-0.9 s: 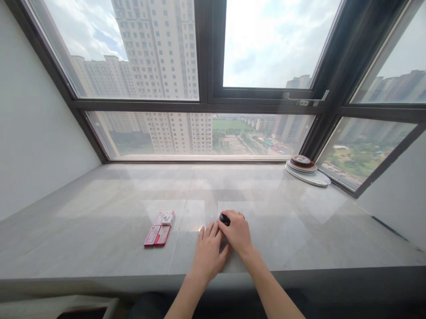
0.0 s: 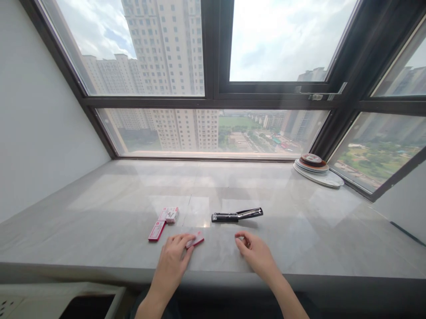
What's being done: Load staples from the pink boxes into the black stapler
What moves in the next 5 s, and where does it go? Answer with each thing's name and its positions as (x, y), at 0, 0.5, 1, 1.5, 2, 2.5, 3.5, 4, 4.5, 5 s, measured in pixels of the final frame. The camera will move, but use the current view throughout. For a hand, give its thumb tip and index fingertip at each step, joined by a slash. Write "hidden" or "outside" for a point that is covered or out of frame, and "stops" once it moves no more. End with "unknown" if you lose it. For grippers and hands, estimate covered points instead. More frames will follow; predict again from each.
black stapler: (237, 215) (237, 215) (237, 215) (237, 215) (237, 215) (237, 215) (236, 222) (232, 224) (227, 220) (255, 229)
pink staple box: (196, 239) (234, 237) (220, 238) (231, 240) (236, 242) (236, 243) (230, 244) (230, 244) (230, 244) (210, 237)
left hand: (191, 246)/(196, 236) (222, 244)/(224, 229) (221, 245)/(223, 229) (221, 244)/(221, 229) (221, 228)/(221, 227) (223, 230)/(225, 227) (218, 232)/(216, 226) (219, 232)/(217, 225) (214, 234)/(217, 225) (215, 250)/(223, 230)
right hand: (237, 239)/(236, 239) (245, 231)/(248, 235) (230, 236)/(227, 237) (245, 236)/(245, 235) (242, 241)/(238, 234) (240, 241)/(237, 239) (226, 229)/(225, 228) (242, 213)/(241, 210) (229, 222)/(230, 220) (253, 222)/(250, 219)

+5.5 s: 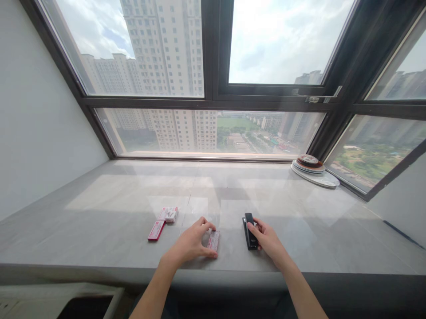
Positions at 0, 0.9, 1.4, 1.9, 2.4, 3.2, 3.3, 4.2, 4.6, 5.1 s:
black stapler: (250, 230) (240, 230) (237, 231) (237, 232) (238, 232) (237, 232) (237, 232) (238, 231) (234, 231) (276, 215)
pink staple box: (213, 242) (233, 237) (228, 242) (228, 242) (228, 242) (228, 242) (228, 242) (228, 242) (227, 245) (272, 227)
pink staple box: (156, 230) (156, 230) (154, 233) (208, 241) (230, 236) (228, 239) (228, 239) (228, 239) (226, 244) (271, 225)
pink staple box: (162, 214) (162, 214) (162, 214) (162, 214) (162, 214) (171, 235) (188, 239) (229, 234) (226, 236) (271, 219)
small white patterned box: (171, 214) (171, 214) (171, 214) (171, 214) (171, 214) (171, 214) (171, 214) (176, 214) (223, 220) (264, 205)
left hand: (217, 257)/(217, 232) (229, 248)/(230, 224) (156, 233)/(151, 223) (207, 251)/(210, 228) (236, 256)/(233, 223) (175, 242)/(170, 229) (190, 245)/(187, 230) (178, 210)/(176, 210) (222, 217)/(223, 216) (267, 207)/(260, 206)
right hand: (251, 224)/(249, 219) (240, 224)/(238, 220) (237, 225)/(237, 222) (237, 225)/(237, 223) (237, 226)/(236, 223) (237, 226)/(236, 224) (237, 226)/(236, 224) (234, 246)/(240, 226) (231, 250)/(230, 224) (274, 233)/(270, 222)

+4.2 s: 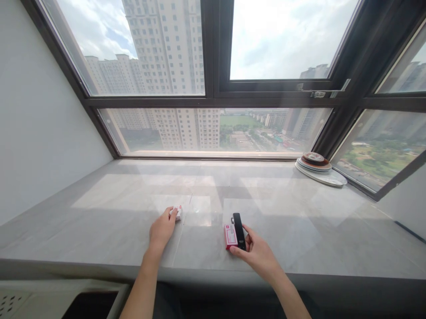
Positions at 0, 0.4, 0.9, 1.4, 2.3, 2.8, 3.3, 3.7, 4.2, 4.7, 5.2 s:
black stapler: (239, 231) (235, 230) (278, 215) (296, 213) stops
pink staple box: (230, 247) (225, 247) (274, 228) (286, 224) stops
pink staple box: (230, 244) (226, 244) (273, 225) (286, 221) stops
pink staple box: (230, 234) (227, 236) (273, 218) (288, 217) stops
small white patterned box: (177, 213) (224, 219) (266, 204) (281, 205) stops
left hand: (179, 209)/(177, 209) (223, 216)/(224, 215) (269, 206)/(262, 205) (269, 213)/(265, 207) unknown
right hand: (235, 246)/(241, 226) (231, 250)/(231, 224) (277, 233)/(273, 222) (292, 222)/(296, 209) (233, 223)/(235, 209) (233, 224)/(235, 209) unknown

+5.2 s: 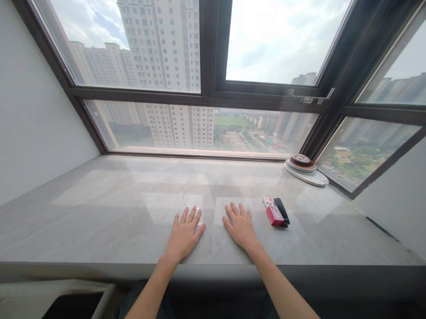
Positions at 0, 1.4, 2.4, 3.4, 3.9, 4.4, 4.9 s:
black stapler: (282, 212) (276, 211) (235, 223) (233, 224) (222, 219) (231, 219) (231, 217)
pink staple box: (273, 221) (266, 219) (206, 219) (209, 218) (222, 240) (222, 240) (218, 237)
pink staple box: (274, 218) (268, 217) (191, 211) (187, 207) stops
pink staple box: (276, 213) (269, 212) (192, 206) (173, 223) stops
small white patterned box: (268, 203) (264, 201) (210, 199) stops
left hand: (203, 225)/(201, 208) (205, 225)/(202, 210) (195, 210)/(188, 206) (214, 219)/(211, 207) (221, 248)/(222, 228) (213, 245)/(216, 233) (212, 244)/(214, 234)
right hand: (226, 218)/(228, 204) (274, 208)/(272, 215) (237, 220)/(233, 222) (232, 225)/(237, 216) (220, 222)/(218, 215) (256, 209)/(248, 210) (226, 232)/(228, 240)

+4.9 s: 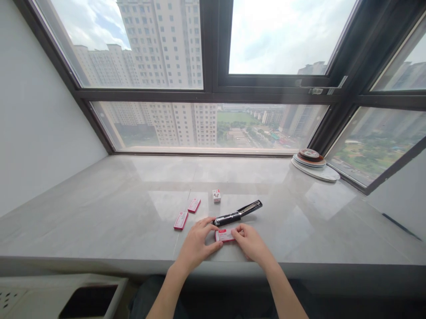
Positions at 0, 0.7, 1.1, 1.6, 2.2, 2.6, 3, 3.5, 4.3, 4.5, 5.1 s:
black stapler: (238, 214) (242, 215) (241, 214) (241, 214) (244, 214) (241, 217) (241, 217) (241, 217) (241, 217) (243, 217) (226, 217)
pink staple box: (225, 235) (218, 233) (219, 233) (219, 233) (221, 233) (214, 234) (212, 236) (213, 236) (228, 236) stops
left hand: (220, 242)/(221, 232) (217, 240)/(220, 227) (217, 240)/(219, 227) (216, 240)/(218, 218) (216, 240)/(219, 222) (216, 241)/(219, 223) (216, 241)/(218, 219) (216, 242)/(218, 223) (225, 231)/(227, 230) (228, 230)/(229, 224) (238, 245)/(231, 232)
right hand: (233, 229)/(236, 237) (222, 217)/(222, 219) (227, 217)/(226, 219) (224, 215)/(223, 219) (224, 213)/(225, 216) (219, 228)/(219, 231) (217, 229)/(215, 234) (222, 232)/(217, 235) (252, 234)/(256, 224) (265, 216)/(264, 207) (226, 221)/(226, 215)

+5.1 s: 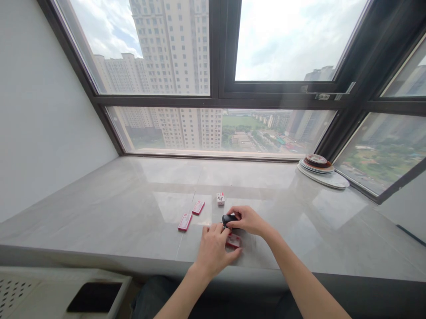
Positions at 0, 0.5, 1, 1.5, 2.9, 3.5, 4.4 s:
black stapler: (230, 220) (231, 221) (238, 221) (230, 220) (181, 215) stops
pink staple box: (233, 241) (195, 223) (208, 217) hidden (171, 223) stops
pink staple box: (198, 206) (198, 206) (204, 203) (210, 203) (169, 206) stops
pink staple box: (185, 222) (187, 218) hidden hidden (163, 221) stops
small white patterned box: (220, 199) (220, 199) (220, 199) (218, 205) (176, 207) stops
left hand: (241, 249)/(235, 236) (199, 222)/(194, 219) (212, 216)/(208, 200) (220, 213)/(221, 204) (201, 222)/(206, 211) (223, 228)/(222, 213) (225, 230)/(223, 214)
right hand: (229, 224)/(230, 218) (231, 223)/(232, 218) (238, 219)/(236, 216) (232, 219)/(227, 221) (242, 221)/(242, 210) (241, 231)/(241, 216) (240, 232)/(244, 216)

